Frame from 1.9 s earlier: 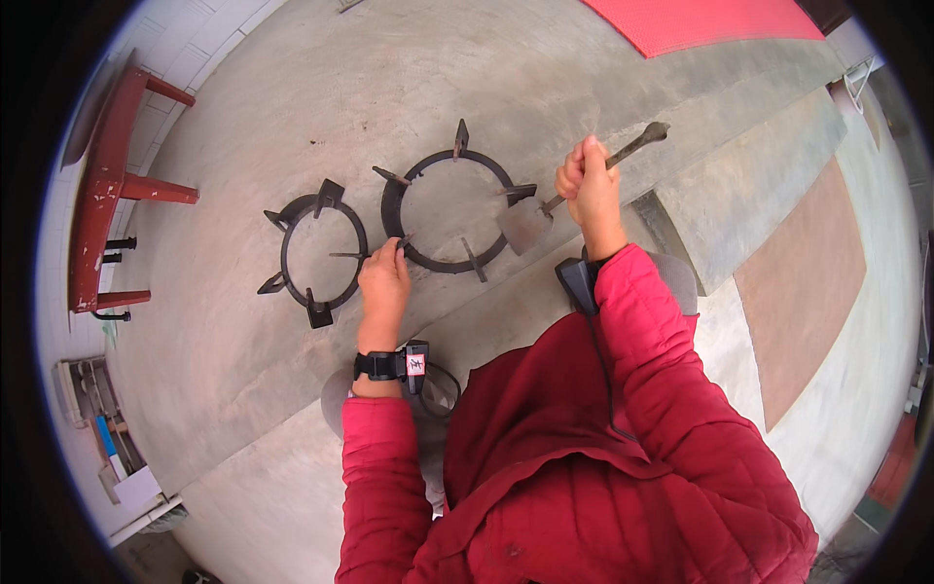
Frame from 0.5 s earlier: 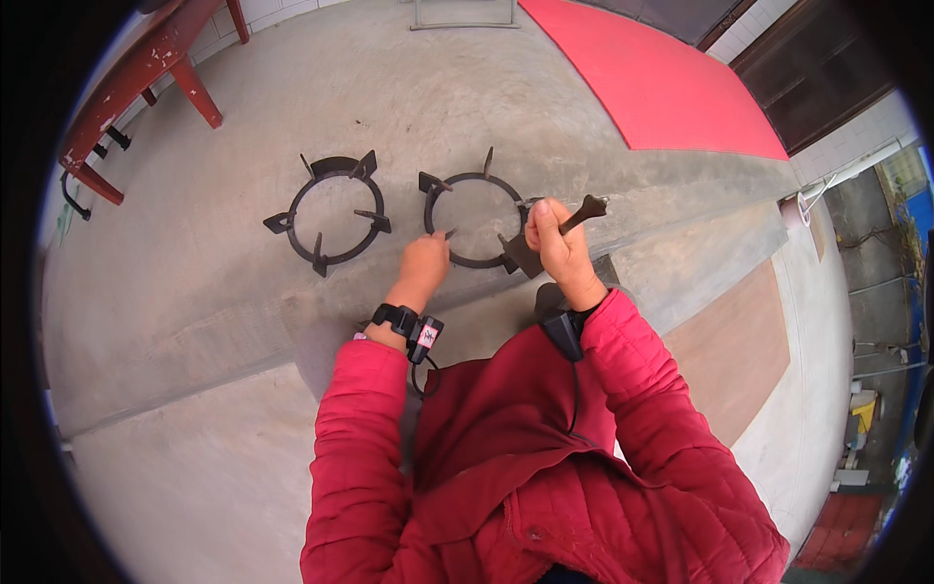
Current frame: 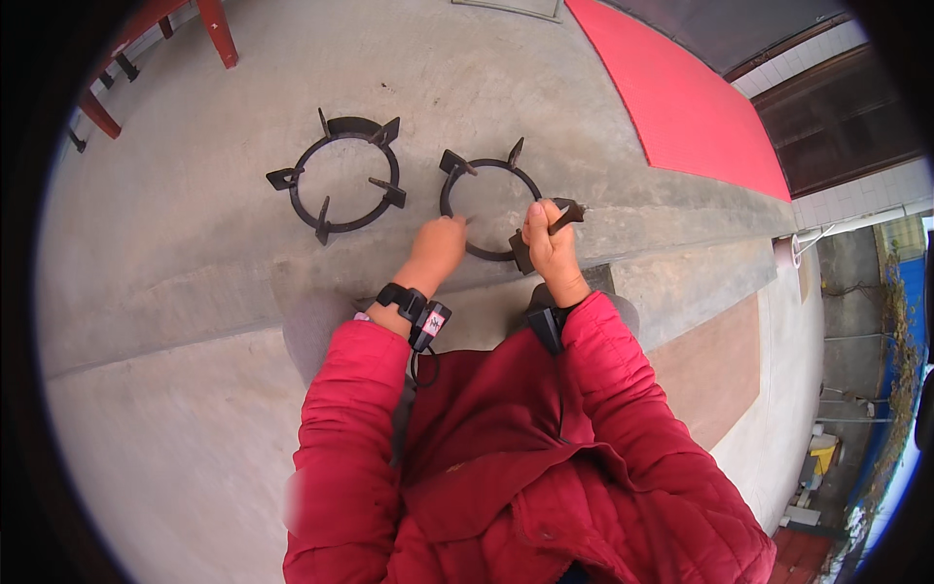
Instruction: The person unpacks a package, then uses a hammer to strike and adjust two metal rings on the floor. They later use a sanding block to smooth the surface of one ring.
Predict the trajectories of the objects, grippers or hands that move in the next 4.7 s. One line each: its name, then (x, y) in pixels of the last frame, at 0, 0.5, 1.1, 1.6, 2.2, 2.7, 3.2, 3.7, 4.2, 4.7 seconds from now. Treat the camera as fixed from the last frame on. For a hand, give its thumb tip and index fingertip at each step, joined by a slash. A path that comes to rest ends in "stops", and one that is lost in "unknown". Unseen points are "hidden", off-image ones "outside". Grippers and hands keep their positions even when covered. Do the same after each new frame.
long-handled metal spatula: (544, 232) (571, 249) (503, 272) (594, 276) (608, 238) (619, 228) (626, 248) (615, 212) (597, 209) (622, 214)
black pronged stove ring: (490, 209) (512, 219) (462, 229) (508, 227) (531, 210) (547, 204) (537, 211) (539, 201) stops
left hand: (460, 231)/(458, 228) (477, 242)/(473, 236) (437, 249)/(431, 245) (477, 246)/(471, 244) (503, 229)/(496, 226) (518, 223)/(512, 219) (508, 233)/(502, 229) (512, 223)/(505, 220) stops
right hand: (533, 211)/(533, 230) (554, 223)/(551, 242) (496, 240)/(492, 240) (637, 225)/(615, 239) (646, 196)/(628, 209) (612, 199)/(601, 212) (655, 208)/(639, 223) (644, 175)/(630, 188) (598, 184)/(591, 201) (634, 185)/(622, 198)

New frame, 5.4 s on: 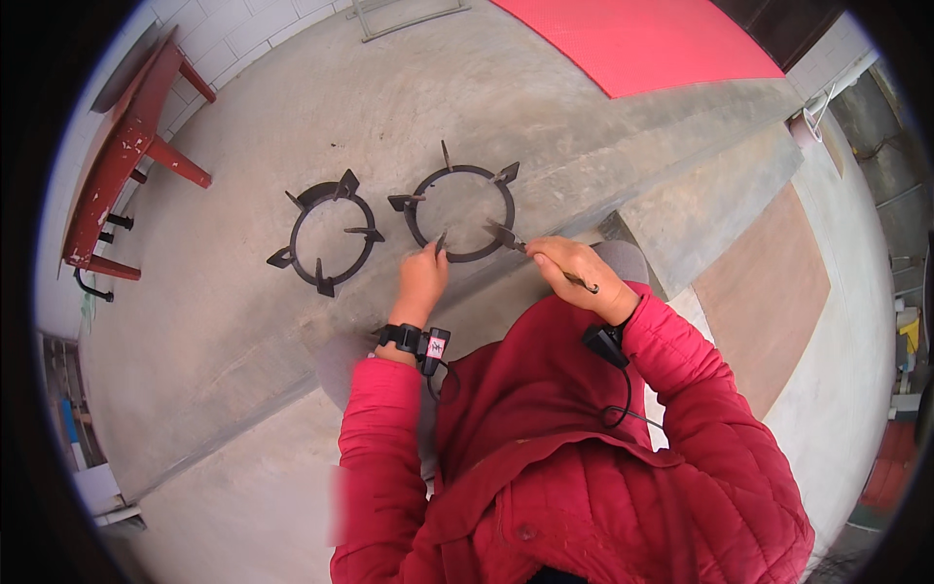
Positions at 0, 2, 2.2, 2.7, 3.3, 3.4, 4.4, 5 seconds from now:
long-handled metal spatula: (540, 258) (540, 238) (504, 187) (460, 164) (449, 179) (444, 184) (423, 175) (487, 234)
black pronged stove ring: (460, 213) (454, 199) (429, 207) (418, 191) (405, 199) (402, 201) (408, 197) (417, 199)
left hand: (447, 256)/(435, 245) (481, 254)/(465, 243) (458, 259)/(442, 247) (443, 236)/(430, 222) (429, 239)/(418, 227) (426, 242)/(416, 230) (431, 238)/(420, 225) (441, 243)/(430, 233)
right hand: (541, 259)/(537, 255) (534, 242)/(534, 235) (505, 159)/(503, 179) (450, 149)/(459, 170) (451, 170)/(459, 164) (453, 170)/(461, 168) (426, 166)/(445, 180) (510, 263)/(506, 249)

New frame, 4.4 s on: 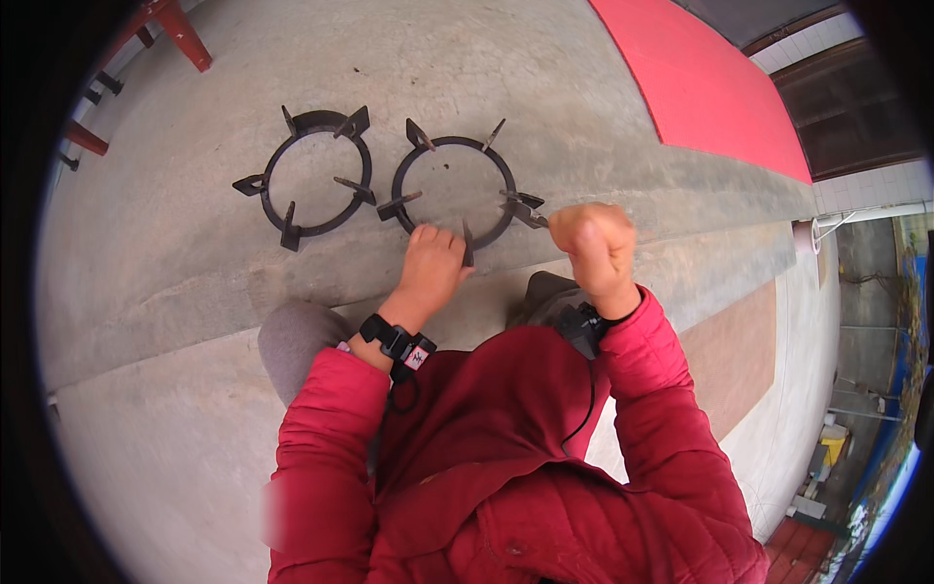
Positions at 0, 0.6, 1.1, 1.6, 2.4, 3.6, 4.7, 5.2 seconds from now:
long-handled metal spatula: (562, 226) (587, 334) (642, 335) (646, 295) (655, 258) (674, 289) (684, 279) (667, 272)
black pronged stove ring: (454, 194) (473, 209) (524, 202) (535, 183) (549, 185) (559, 196) stops
left hand: (469, 269)/(459, 245) (486, 290)/(476, 271) (552, 284)/(532, 266) (570, 253)/(557, 241) (585, 254)/(571, 242) (596, 265)/(583, 248) (597, 275)/(586, 253) (592, 275)/(583, 254)
right hand: (592, 225)/(589, 249) (603, 387)/(606, 368) (653, 387)/(656, 368) (654, 328)/(652, 313) (672, 321)/(669, 310) (681, 331)/(678, 321) (692, 325)/(687, 315) (681, 310)/(673, 300)

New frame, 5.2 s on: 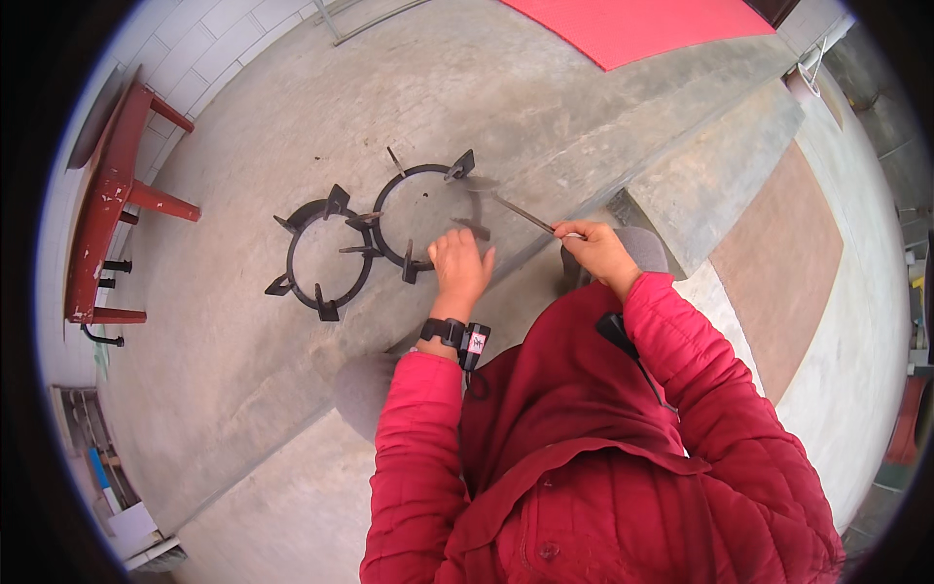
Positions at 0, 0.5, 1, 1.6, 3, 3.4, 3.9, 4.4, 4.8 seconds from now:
long-handled metal spatula: (531, 218) (605, 245) (633, 189) (576, 151) (536, 156) (541, 141) (522, 146) (539, 129) (524, 146)
black pronged stove ring: (426, 216) (467, 219) (499, 194) (474, 158) (459, 156) (459, 157) (449, 154) stops
left hand: (489, 251)/(470, 240) (513, 268)/(494, 259) (540, 240)/(521, 235) (497, 203)/(483, 198) (482, 201)/(464, 190) (480, 204)/(462, 191) stops
right hand: (563, 241)/(555, 235) (646, 267)/(634, 256) (675, 186)/(667, 182) (550, 147)/(545, 156) (509, 156)/(506, 159) (513, 149)/(506, 147) (500, 147)/(493, 152) (504, 146)/(499, 152) (497, 153)/(493, 158)

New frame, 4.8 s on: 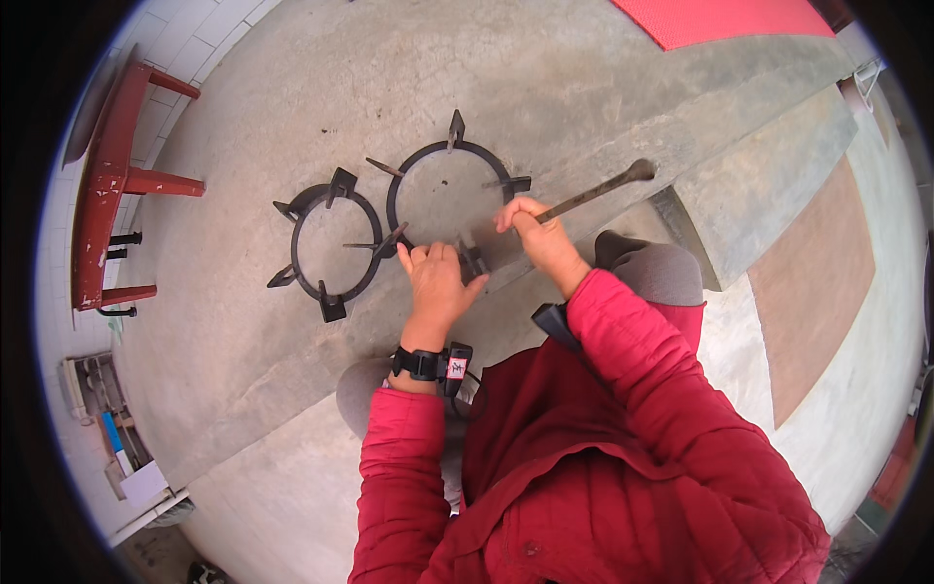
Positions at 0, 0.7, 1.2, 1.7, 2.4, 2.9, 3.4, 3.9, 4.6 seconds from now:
long-handled metal spatula: (563, 207) (550, 201) (595, 175) (555, 210) (578, 186) (561, 198) (545, 219) (563, 169) (575, 158)
black pronged stove ring: (450, 201) (449, 195) (454, 193) (447, 207) (456, 191) (443, 197) (437, 213) (448, 194) (458, 178)
left hand: (480, 278)/(455, 261) (478, 271)/(451, 252) (481, 273)/(456, 256) (473, 280)/(448, 262) (483, 266)/(458, 247) (470, 276)/(445, 256) (464, 285)/(439, 266) (475, 273)/(450, 252) (485, 259)/(459, 238)
right hand: (519, 214)/(510, 224) (514, 202)/(508, 214) (532, 197)/(521, 205) (516, 211)/(509, 221) (541, 191)/(535, 196) (524, 187)/(519, 182) (603, 147)/(585, 181) (585, 108)/(582, 142) (600, 99)/(597, 133)

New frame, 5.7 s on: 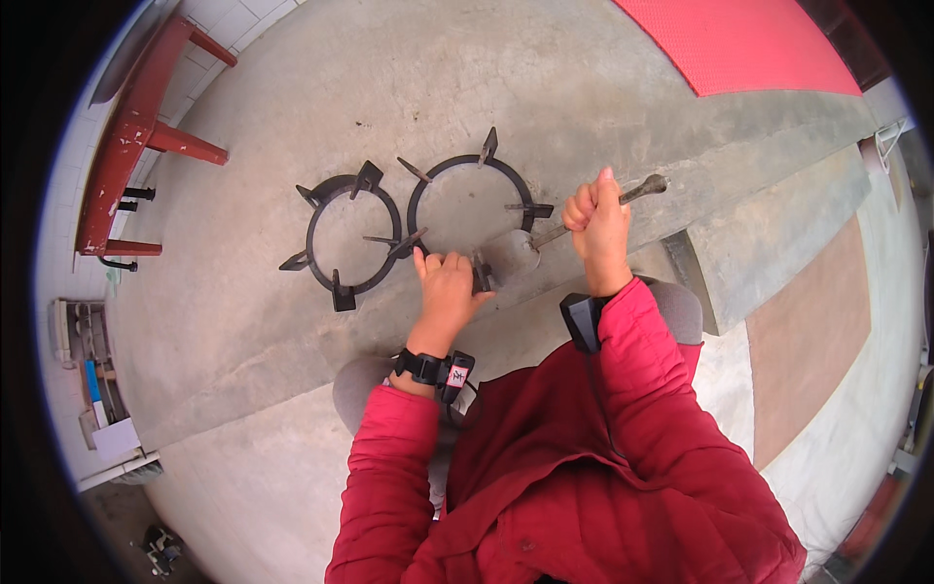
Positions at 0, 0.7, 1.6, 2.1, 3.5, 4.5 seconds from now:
long-handled metal spatula: (575, 222) (614, 206) (631, 233) (645, 222) (623, 193) (602, 191)
black pronged stove ring: (470, 213) hidden (530, 204) (521, 205) (500, 195) (503, 196)
right hand: (617, 160)/(613, 199) (658, 152)/(649, 185) (675, 191)/(667, 215) (677, 176)/(663, 207) (647, 140)/(639, 174) (615, 139)/(615, 171)

